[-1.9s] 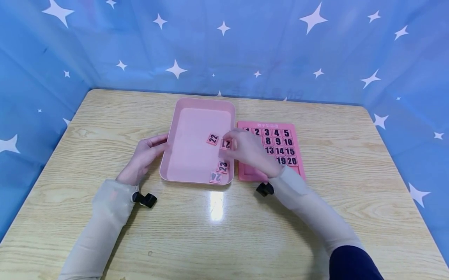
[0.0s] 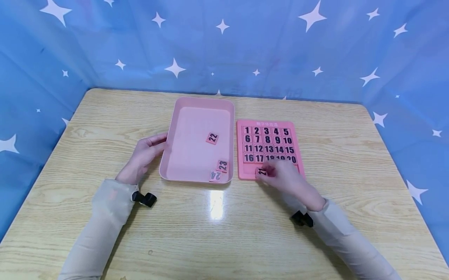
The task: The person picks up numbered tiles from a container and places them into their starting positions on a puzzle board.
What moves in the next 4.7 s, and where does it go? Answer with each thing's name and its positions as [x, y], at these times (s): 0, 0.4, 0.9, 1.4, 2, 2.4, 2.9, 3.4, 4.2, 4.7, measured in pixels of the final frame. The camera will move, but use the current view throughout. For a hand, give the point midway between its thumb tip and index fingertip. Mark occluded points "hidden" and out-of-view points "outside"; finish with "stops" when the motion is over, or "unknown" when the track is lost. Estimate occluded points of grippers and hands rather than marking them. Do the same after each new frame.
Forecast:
pink number 21 tile: [262, 172] [261, 171] [250, 168] stops
pink number 22 tile: [212, 138] [212, 138] [212, 138] [212, 138] [212, 138] [212, 138] [212, 138] [212, 137] [227, 137] [257, 154]
right hand: [264, 176] [268, 178] [260, 176] [254, 166] [225, 158] [218, 141] [217, 134] [219, 141] [233, 138] [263, 155]

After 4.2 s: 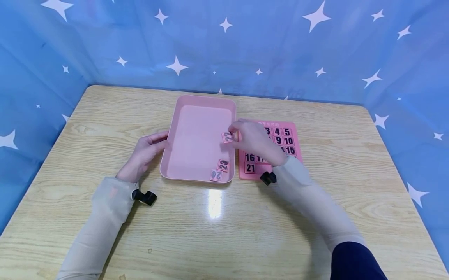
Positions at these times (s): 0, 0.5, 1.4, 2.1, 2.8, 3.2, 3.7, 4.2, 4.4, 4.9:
pink number 22 tile: [228, 137] [259, 154] [267, 171] [262, 168] stops
pink number 23 tile: [223, 166] [223, 166] [223, 166] [223, 166] [223, 166] [223, 166] [223, 166] [223, 164] [223, 164] [226, 157]
right hand: [234, 138] [265, 155] [274, 178] [269, 175] [272, 174] [270, 169] [230, 159] [228, 168] [230, 168] [230, 159]

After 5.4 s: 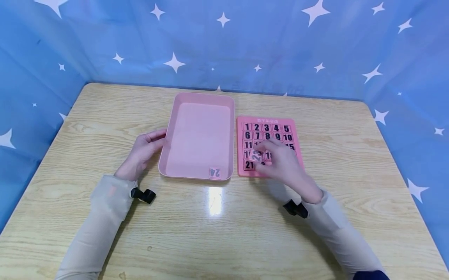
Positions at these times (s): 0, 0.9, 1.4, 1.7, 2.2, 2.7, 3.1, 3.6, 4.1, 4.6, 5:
pink number 23 tile: [255, 156] [275, 167] stops
pink number 24 tile: [215, 173] [215, 173] [215, 173] [215, 173] [215, 173] [214, 173] [214, 171] [217, 161] [271, 160] [287, 169] [287, 169]
right hand: [262, 157] [280, 170] [279, 172] [281, 171] [246, 160] [221, 172] [220, 172] [223, 161] [277, 161] [292, 171] [292, 170]

